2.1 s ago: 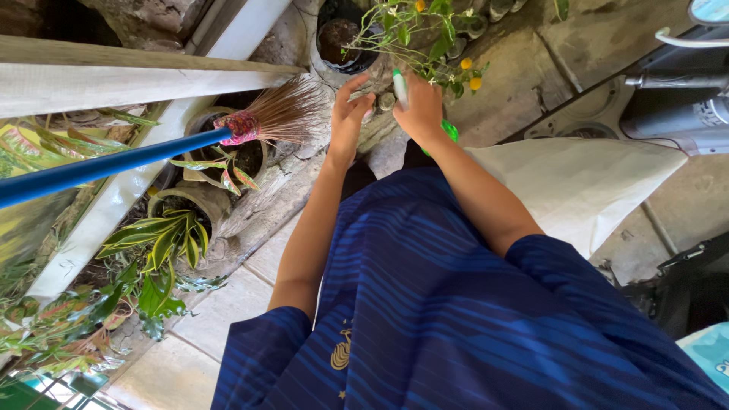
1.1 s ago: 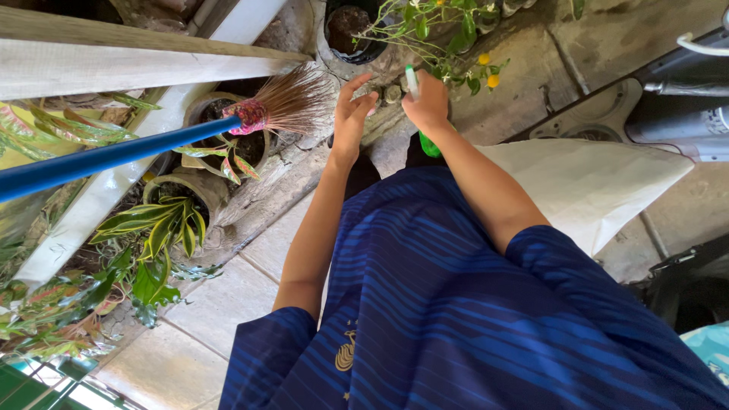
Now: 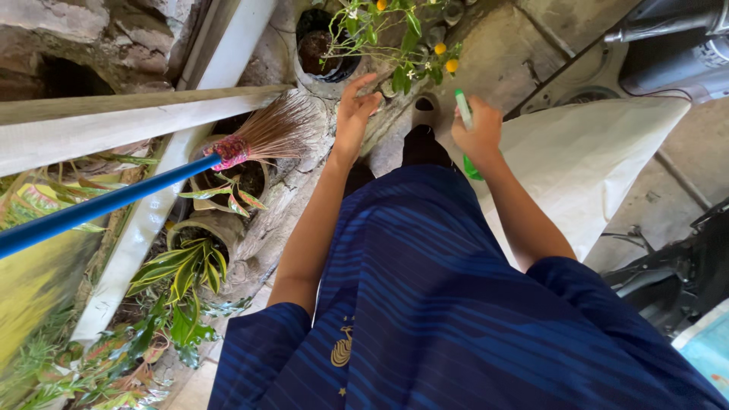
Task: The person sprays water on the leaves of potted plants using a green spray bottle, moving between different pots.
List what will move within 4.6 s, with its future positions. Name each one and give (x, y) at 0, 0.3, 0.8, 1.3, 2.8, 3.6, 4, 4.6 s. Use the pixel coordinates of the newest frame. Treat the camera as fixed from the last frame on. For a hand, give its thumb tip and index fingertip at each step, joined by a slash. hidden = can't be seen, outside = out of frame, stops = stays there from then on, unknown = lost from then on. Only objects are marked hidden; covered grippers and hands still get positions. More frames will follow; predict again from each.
green spray bottle with white trigger head: (469, 133) (470, 135) (444, 126) (438, 127) (413, 120) (399, 98) (396, 94) (393, 104)
left hand: (378, 97)/(374, 77) (380, 97)/(375, 76) (376, 100)/(370, 79) (378, 101)/(373, 82) (369, 110)/(365, 85) (365, 112)/(357, 86) (362, 112)/(353, 85) (360, 115)/(349, 88)
right hand: (460, 113)/(460, 109) (459, 117)/(460, 112) (428, 120)/(429, 105) (420, 119)/(421, 107) (402, 101)/(403, 95) (381, 87)/(381, 78) (375, 85)/(377, 72) (374, 92)/(377, 80)

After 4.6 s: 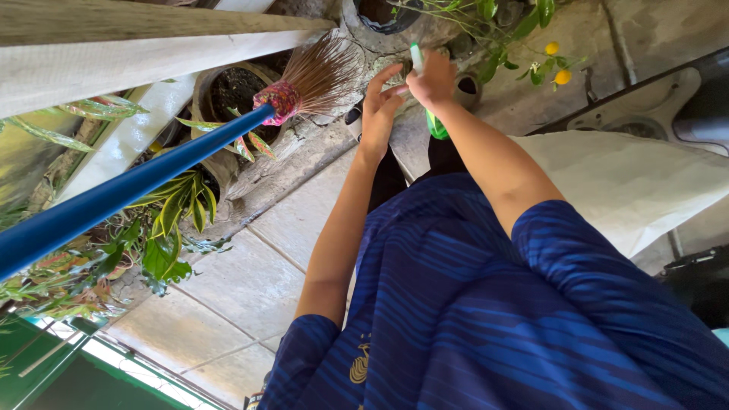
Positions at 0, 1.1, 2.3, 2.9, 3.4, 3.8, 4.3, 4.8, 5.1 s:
green spray bottle with white trigger head: (429, 91) (423, 97) (495, 110) (511, 127) (515, 132) (504, 134) (505, 143) (488, 139) (477, 127)
left hand: (400, 102)/(397, 67) (397, 105)/(393, 71) (434, 101)/(438, 67) (448, 101)/(454, 66) (451, 103)/(460, 69) (451, 101)/(458, 68) (447, 107)/(454, 73) (436, 110)/(440, 77) (432, 111)/(433, 80)
right hand: (413, 71)/(421, 58) (391, 92)/(404, 69) (486, 82)/(488, 70) (509, 95)/(506, 89) (506, 107)/(505, 102) (507, 106)/(506, 103) (507, 117)/(506, 108) (486, 117)/(488, 109) (475, 103)/(473, 97)

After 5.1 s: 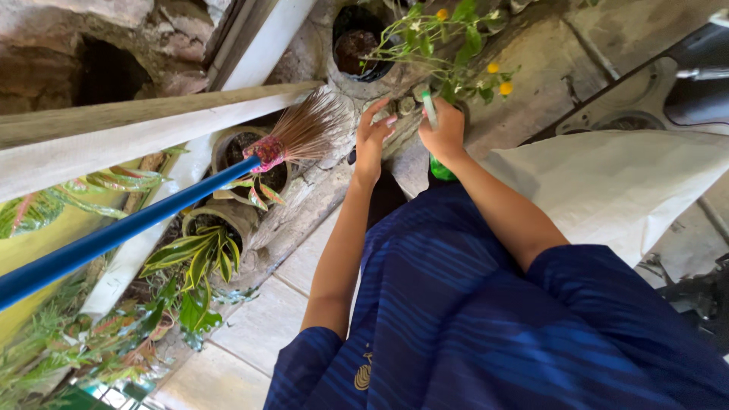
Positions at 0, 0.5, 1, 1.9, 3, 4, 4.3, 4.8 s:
green spray bottle with white trigger head: (436, 136) (418, 116) (402, 109) (394, 102) (405, 138) (417, 149) (415, 157) (410, 157)
left hand: (388, 128)/(385, 101) (379, 123)/(374, 95) (368, 117)/(359, 91) (364, 114)/(354, 89) (377, 111)/(388, 103) (377, 130)/(387, 127) (389, 127)/(398, 125) (376, 126)/(398, 120)
right hand: (429, 114)/(426, 109) (405, 99)/(409, 91) (384, 98)/(389, 85) (372, 98)/(378, 89) (392, 133)/(385, 119) (402, 135)/(400, 131) (400, 145)/(394, 136) (394, 146)/(387, 136)

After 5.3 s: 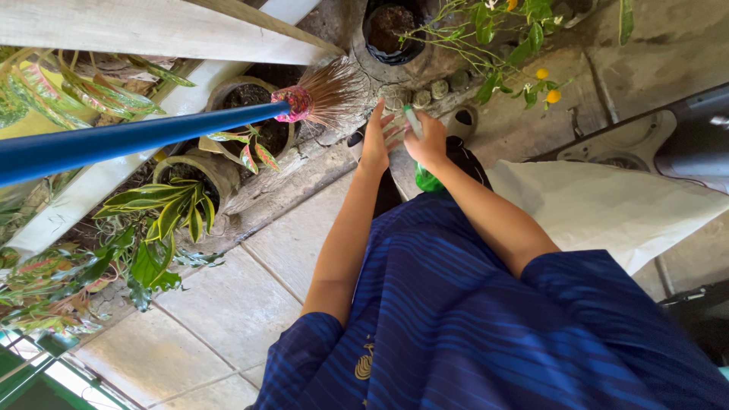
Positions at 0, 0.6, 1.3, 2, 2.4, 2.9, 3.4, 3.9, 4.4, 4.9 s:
green spray bottle with white trigger head: (421, 147) (424, 141) (425, 139) (428, 145) (433, 140) (457, 144) (468, 146) (492, 148) (515, 167) (520, 168)
left hand: (379, 104)/(383, 104) (375, 105)/(384, 107) (375, 104)/(383, 105) (377, 103)/(384, 104) (378, 102)/(386, 101) (419, 101)/(424, 109) (455, 95)/(460, 107) (466, 89)/(470, 89) stops
right hand: (410, 127)/(408, 122) (411, 120)/(412, 116) (415, 120)/(414, 116) (419, 126)/(416, 123) (424, 120)/(424, 116) (451, 129)/(450, 120) (459, 134)/(458, 123) (489, 127)/(487, 125) (514, 144)/(513, 142) (520, 147)/(519, 142)

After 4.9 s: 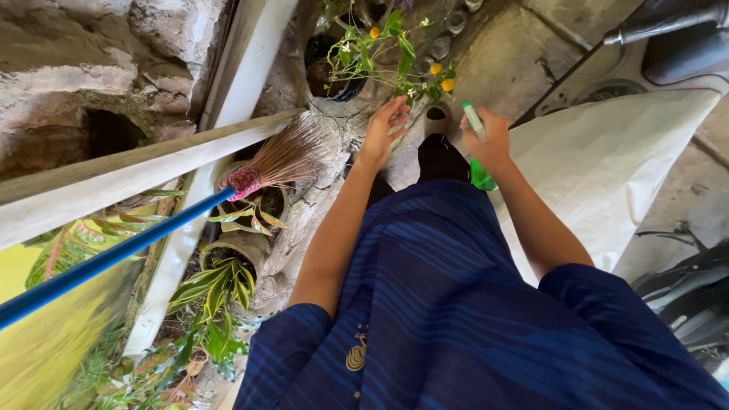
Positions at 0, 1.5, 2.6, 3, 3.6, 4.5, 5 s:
green spray bottle with white trigger head: (478, 145) (439, 138) (437, 123) (431, 124) (415, 119) (393, 119) (380, 117)
left hand: (394, 102)/(405, 97) (367, 105)/(377, 98) (363, 105)/(375, 97) (363, 106)/(375, 97) (360, 107)/(374, 98) (337, 119)/(348, 109) (325, 123)/(336, 110)
right hand: (469, 126)/(465, 122) (424, 129)/(423, 119) (435, 99)/(432, 92) (425, 103)/(422, 96) (400, 106)/(396, 96) (377, 111)/(377, 97) (364, 108)/(363, 97)

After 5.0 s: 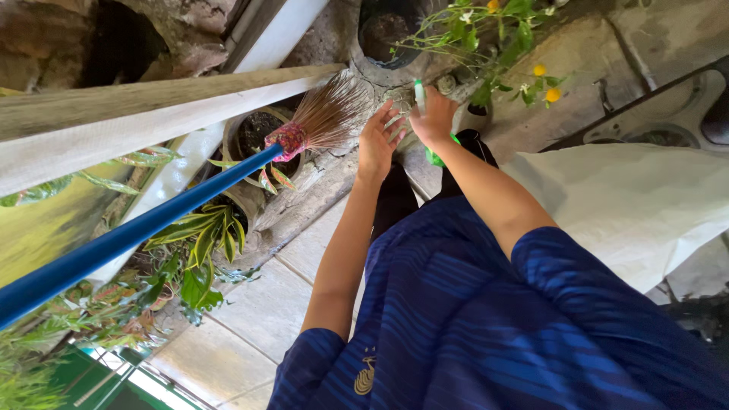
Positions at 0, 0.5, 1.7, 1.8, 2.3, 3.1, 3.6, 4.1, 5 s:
green spray bottle with white trigger head: (431, 121) (429, 120) (430, 124) (433, 122) (526, 139) (727, 117) (574, 145) (406, 207) (470, 156)
left hand: (376, 115)/(391, 102) (372, 115)/(387, 101) (371, 122)/(385, 107) (369, 124)/(383, 110) (378, 144)/(388, 129) (477, 114)/(480, 93) (453, 165)/(446, 135) (425, 223)/(390, 183) (480, 153)/(435, 135)
right hand: (417, 106)/(420, 94) (412, 110)/(419, 98) (414, 111)/(416, 104) (417, 111)/(418, 102) (519, 131)/(523, 108) (719, 101)/outside (556, 143)/(570, 118) (399, 210)/(389, 189) (448, 168)/(432, 144)

